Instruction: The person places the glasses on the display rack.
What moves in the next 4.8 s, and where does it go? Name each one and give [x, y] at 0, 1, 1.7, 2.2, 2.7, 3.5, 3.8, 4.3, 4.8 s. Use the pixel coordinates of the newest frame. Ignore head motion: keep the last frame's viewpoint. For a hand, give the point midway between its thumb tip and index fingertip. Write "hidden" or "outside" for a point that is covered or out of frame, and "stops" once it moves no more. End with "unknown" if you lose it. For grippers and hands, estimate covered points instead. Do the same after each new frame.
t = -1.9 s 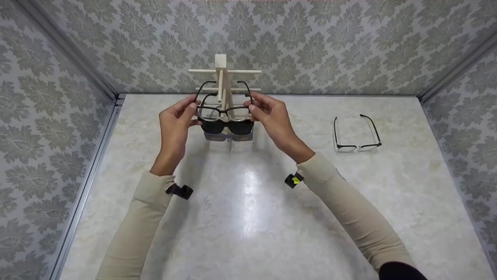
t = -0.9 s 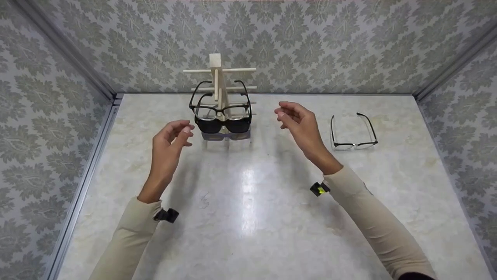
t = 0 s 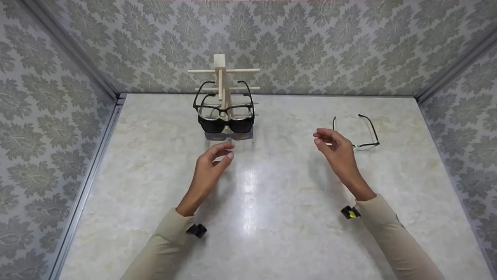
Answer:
left hand: [229, 148] [270, 150] [292, 143] [306, 145] [314, 145] [327, 143] [329, 143] [330, 143] [325, 143]
right hand: [310, 134] [339, 142] [373, 143] [379, 144] [372, 142] [370, 139] [371, 141] [372, 141] [365, 145]

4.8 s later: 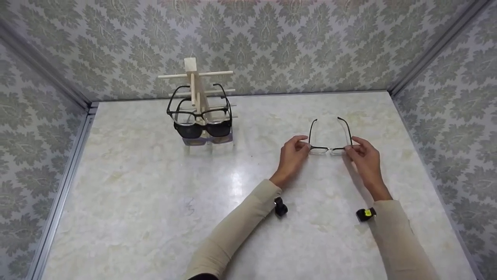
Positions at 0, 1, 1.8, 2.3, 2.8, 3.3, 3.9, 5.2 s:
half-rim eyeglasses with silver bridge: [329, 149] [312, 150] [300, 147] [294, 144] [290, 139] [287, 133] [283, 126] [260, 100]
left hand: [305, 141] [290, 142] [275, 137] [269, 134] [262, 128] [257, 123] [252, 114] [222, 91]
right hand: [343, 140] [326, 143] [317, 139] [312, 136] [309, 131] [309, 124] [308, 115] [289, 87]

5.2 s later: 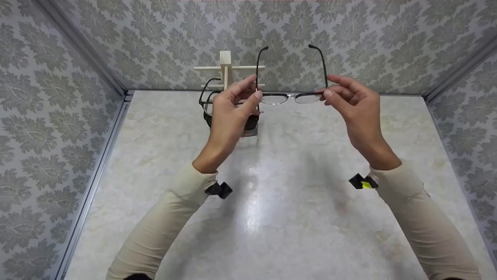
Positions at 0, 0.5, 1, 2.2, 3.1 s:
half-rim eyeglasses with silver bridge: [292, 95] [275, 87] [252, 84] [227, 87] [227, 91]
left hand: [254, 84] [237, 73] [213, 70] [192, 76] [193, 81]
right hand: [321, 84] [306, 77] [284, 73] [254, 77] [252, 82]

